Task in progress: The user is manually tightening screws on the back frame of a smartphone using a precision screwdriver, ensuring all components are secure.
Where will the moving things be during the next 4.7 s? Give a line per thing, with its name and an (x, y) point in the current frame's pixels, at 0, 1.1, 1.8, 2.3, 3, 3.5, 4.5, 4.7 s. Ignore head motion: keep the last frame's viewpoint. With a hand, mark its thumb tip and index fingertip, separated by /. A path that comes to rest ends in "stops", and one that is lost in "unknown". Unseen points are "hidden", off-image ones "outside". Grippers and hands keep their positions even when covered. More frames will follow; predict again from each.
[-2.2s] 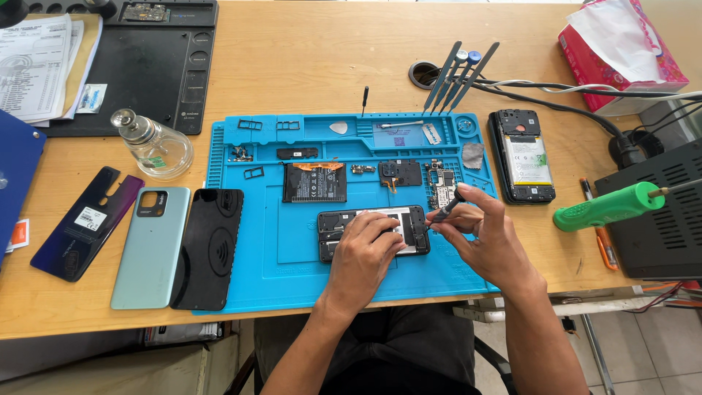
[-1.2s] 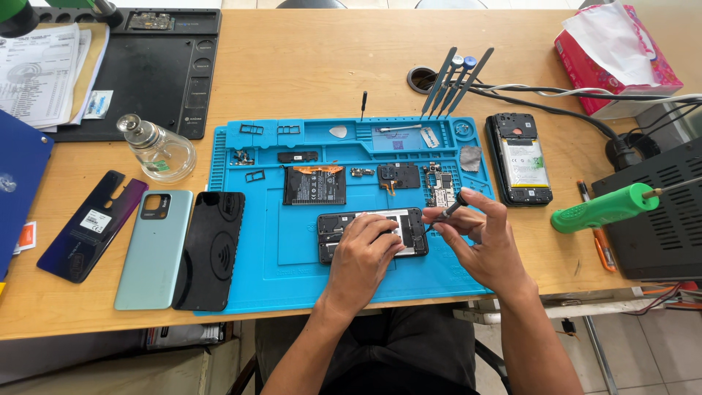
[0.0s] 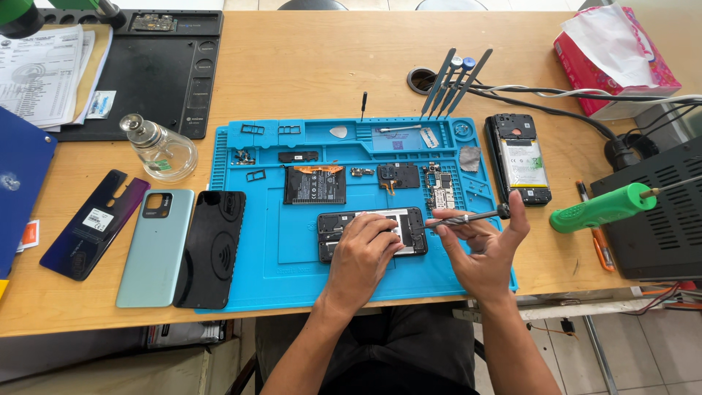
gray precision screwdriver with black cap: (463, 218) (454, 230) (451, 227) (455, 227) (463, 221) (463, 221) (433, 216) (435, 216)
right hand: (442, 231)/(515, 189) (435, 237)/(484, 211) (434, 236)/(479, 205) (437, 232)/(490, 203) (447, 221)/(497, 194) (446, 222)/(497, 194) (428, 226)/(442, 187) (429, 225)/(447, 193)

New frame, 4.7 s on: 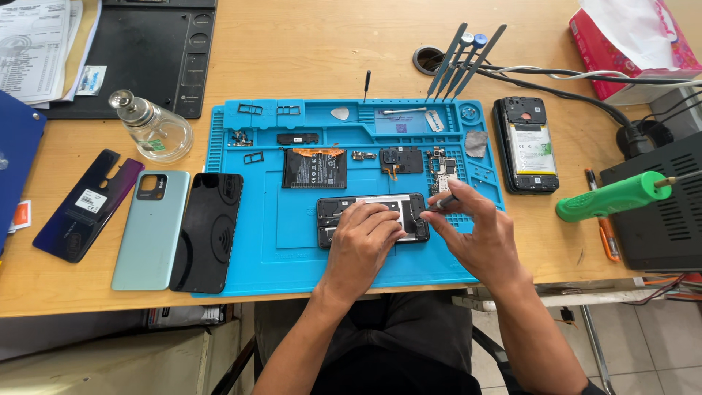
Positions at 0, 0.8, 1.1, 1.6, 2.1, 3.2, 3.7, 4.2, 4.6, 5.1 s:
right hand: (432, 213)/(452, 181) (423, 213)/(431, 179) (429, 211)/(440, 170) (426, 217)/(426, 179) (416, 216)/(424, 174) (419, 221)/(437, 180) (425, 220)/(448, 176) (422, 220)/(438, 171) (430, 213)/(452, 168) (431, 216)/(470, 167)

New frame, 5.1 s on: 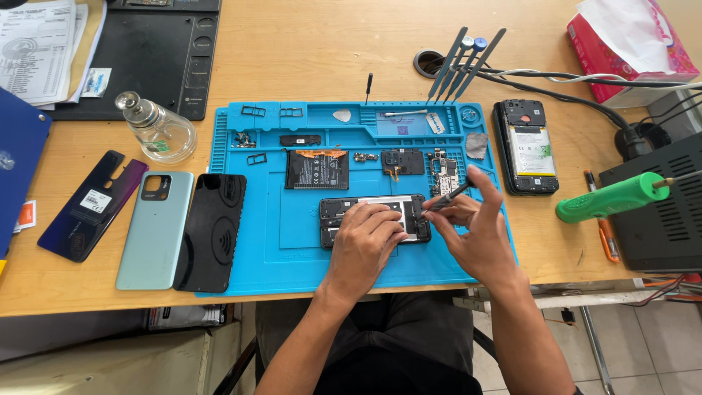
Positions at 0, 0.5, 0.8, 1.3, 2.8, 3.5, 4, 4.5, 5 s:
gray precision screwdriver with black cap: (444, 201) (453, 216) (450, 215) (461, 212) (474, 201) (447, 199) (447, 194) (441, 194) (444, 187)
right hand: (432, 216)/(472, 167) (427, 231)/(500, 184) (424, 231)/(495, 184) (433, 223)/(513, 184) (450, 206)/(527, 177) (438, 209)/(468, 174) (431, 205)/(460, 174) (422, 204)/(452, 172) (428, 199)/(461, 156)

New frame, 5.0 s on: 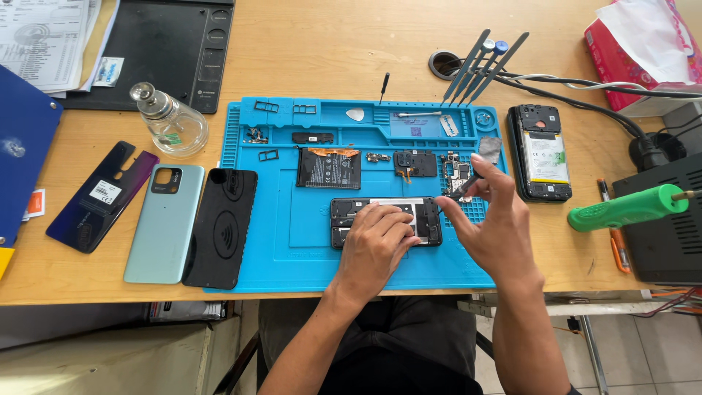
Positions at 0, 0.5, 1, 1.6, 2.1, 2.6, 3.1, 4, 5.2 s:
gray precision screwdriver with black cap: (461, 191) (461, 191) (463, 191) (462, 196) (465, 197) (475, 203) (462, 216) (475, 206) (453, 193)
right hand: (444, 202)/(480, 160) (440, 200)/(474, 159) (444, 202)/(478, 159) (450, 210)/(477, 170) (455, 212)/(489, 167) (450, 217)/(515, 168) (439, 231)/(505, 185) (452, 213)/(513, 185) (433, 205)/(461, 169)

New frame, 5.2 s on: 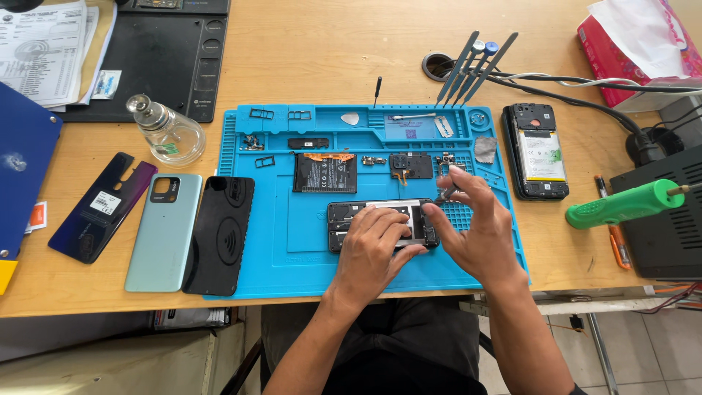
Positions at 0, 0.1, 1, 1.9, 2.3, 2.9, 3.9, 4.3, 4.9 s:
left hand: (424, 246)/(409, 235) (425, 246)/(409, 235) (424, 248)/(409, 236) (357, 256)/(337, 203) stops
right hand: (426, 207)/(453, 170) (429, 207)/(446, 173) (436, 208)/(449, 168) (432, 212)/(459, 173) (427, 207)/(448, 173) (433, 208)/(460, 168) (427, 222)/(447, 178) (422, 216)/(456, 170) (425, 223)/(458, 180)

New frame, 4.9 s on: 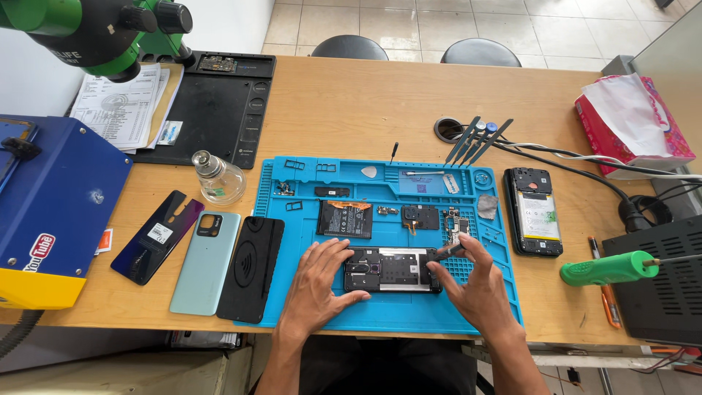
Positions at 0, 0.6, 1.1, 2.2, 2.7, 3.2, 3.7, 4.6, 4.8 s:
gray precision screwdriver with black cap: (451, 251) (442, 253) (452, 250) (446, 252) (444, 252) (450, 248) (542, 244) (539, 255) (541, 258)
right hand: (430, 272)/(460, 240) (426, 274)/(449, 236) (434, 266)/(461, 234) (440, 263)/(451, 234) (440, 268)/(452, 235) (434, 268)/(458, 230) (520, 246)/(577, 235) (528, 255)/(569, 254) (531, 257)/(572, 258)

